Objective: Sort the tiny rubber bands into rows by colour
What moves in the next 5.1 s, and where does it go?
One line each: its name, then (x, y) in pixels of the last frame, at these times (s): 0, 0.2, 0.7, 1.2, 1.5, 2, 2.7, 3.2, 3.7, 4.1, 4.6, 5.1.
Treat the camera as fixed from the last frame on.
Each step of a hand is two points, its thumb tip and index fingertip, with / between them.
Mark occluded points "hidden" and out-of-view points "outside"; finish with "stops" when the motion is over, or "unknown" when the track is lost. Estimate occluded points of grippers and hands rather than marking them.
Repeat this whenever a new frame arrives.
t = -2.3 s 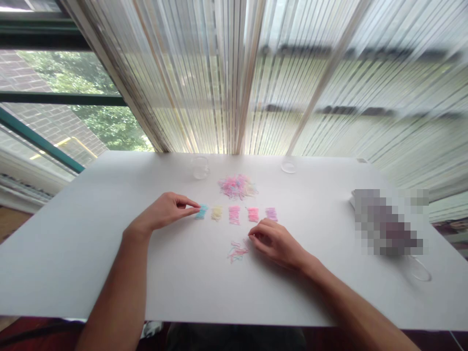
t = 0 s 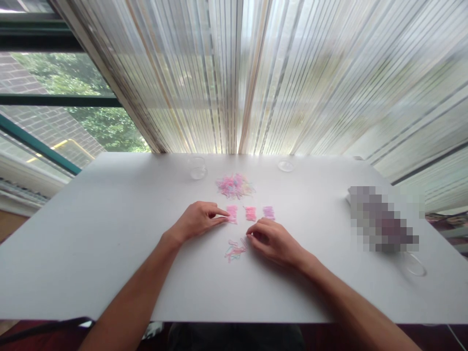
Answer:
pale yellow rubber band: hidden hidden hidden (242, 240) (244, 235) (211, 207) (242, 232) (243, 233) (242, 232) (223, 213) (213, 211) hidden
left hand: (226, 219)/(229, 218) (227, 222)/(230, 222) (228, 244)/(231, 243) (234, 243)/(237, 236) (237, 237)/(238, 239) (205, 208)/(205, 207) (236, 234)/(238, 235) (236, 235)/(239, 235) (234, 233)/(236, 234) (217, 217)/(218, 216) (209, 211)/(207, 211) (219, 216)/(217, 216)

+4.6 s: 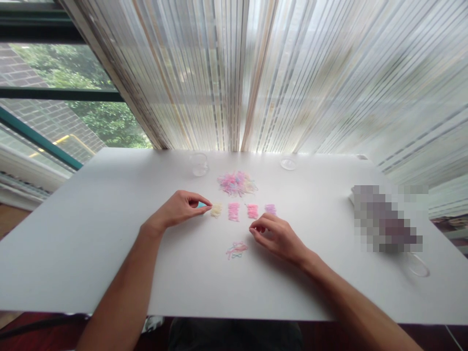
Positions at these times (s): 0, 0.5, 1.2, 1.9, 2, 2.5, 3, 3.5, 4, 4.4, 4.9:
light pink rubber band: hidden hidden (250, 219) (247, 220) (239, 216) (234, 220) stops
left hand: (211, 208)/(209, 208) (221, 213)/(219, 213) (243, 218)/(246, 218) (237, 220)/(240, 222) (232, 218)/(234, 219) (227, 219)/(228, 221) (226, 220)/(227, 222) (226, 219)/(226, 221) (230, 244)/(235, 242) (233, 245)/(236, 248) (235, 246)/(236, 248)
right hand: (254, 230)/(252, 234) (254, 229)/(251, 232) (257, 222)/(254, 222) (255, 224)/(252, 223) (255, 224)/(252, 223) (256, 225)/(254, 228) (256, 225)/(254, 228) (256, 225)/(254, 229) (250, 244)/(245, 244) stops

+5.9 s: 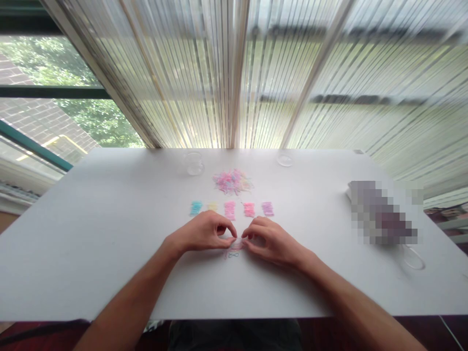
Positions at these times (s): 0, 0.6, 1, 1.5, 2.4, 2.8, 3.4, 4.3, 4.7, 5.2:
lilac rubber band: (239, 239) (236, 230) (229, 218) (234, 220) (270, 210) (269, 211) (268, 211) hidden hidden hidden
left hand: (233, 243)/(233, 243) (228, 231)/(229, 232) (222, 218)/(223, 219) (225, 221)/(227, 223) (232, 235)/(230, 236) (231, 236)/(230, 237) (235, 251)/(231, 244) (228, 248)/(230, 248) (232, 247)/(232, 248) (236, 245)/(234, 245)
right hand: (247, 241)/(243, 242) (249, 235)/(246, 237) (251, 235)/(246, 238) (250, 230)/(246, 227) (276, 211)/(275, 215) (275, 212)/(274, 216) (279, 215)/(276, 215) (265, 223)/(264, 226) (243, 251)/(241, 248) (243, 246)/(243, 246)

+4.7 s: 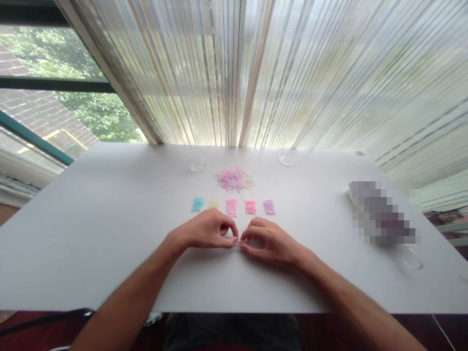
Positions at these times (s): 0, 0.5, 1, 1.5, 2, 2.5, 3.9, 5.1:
pale yellow rubber band: (239, 240) (241, 236) (236, 230) (213, 210) (213, 212) (213, 213) hidden hidden
left hand: (234, 243)/(234, 244) (237, 241)/(235, 241) (228, 230)/(229, 231) (210, 210)/(206, 209) (209, 213)/(207, 214) (210, 215)/(207, 215) (217, 216)/(214, 217) (234, 236)/(236, 237)
right hand: (244, 247)/(242, 244) (244, 242)/(244, 242) (248, 234)/(245, 238) (249, 231)/(247, 236) (249, 232)/(247, 237) stops

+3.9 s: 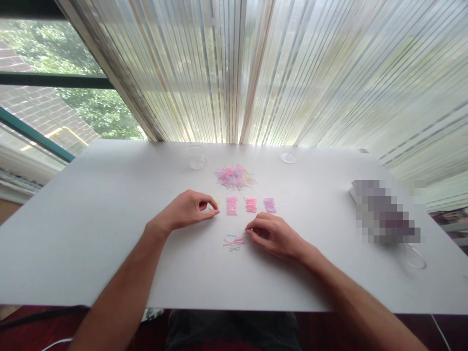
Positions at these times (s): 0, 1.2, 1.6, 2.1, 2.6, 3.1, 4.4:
coral pink rubber band: hidden (242, 231) (242, 231) (244, 222) stops
left hand: (217, 214)/(214, 216) (234, 234)/(236, 235) (236, 232)/(236, 235) (236, 222)/(238, 225) stops
right hand: (252, 233)/(247, 237) (252, 232)/(249, 235) (250, 232)/(248, 235) (251, 224)/(250, 227) (251, 225)/(249, 224) (251, 223)/(250, 227) (253, 221)/(251, 224)

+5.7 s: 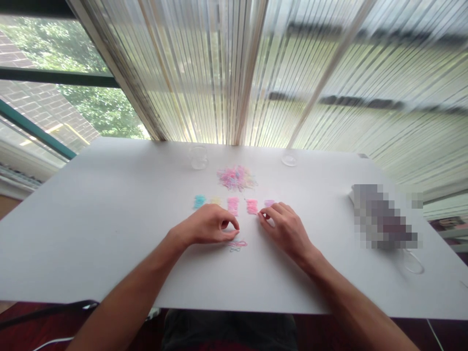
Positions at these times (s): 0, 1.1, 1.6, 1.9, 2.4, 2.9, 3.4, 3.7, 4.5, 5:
pale yellow rubber band: hidden (244, 237) (243, 230) (244, 229) (245, 228) (237, 219) (217, 204) (215, 204) (214, 213) (214, 213)
left hand: (234, 232)/(236, 234) (237, 240)/(238, 237) (235, 231)/(237, 233) (236, 230)/(238, 232) (237, 229)/(240, 230) (230, 221)/(232, 221) (213, 207)/(212, 206) (211, 206)/(211, 205) (210, 213)/(208, 213) (211, 214)/(207, 215)
right hand: (262, 213)/(261, 219) (253, 233)/(249, 236) (251, 232)/(248, 234) (252, 230)/(250, 232) stops

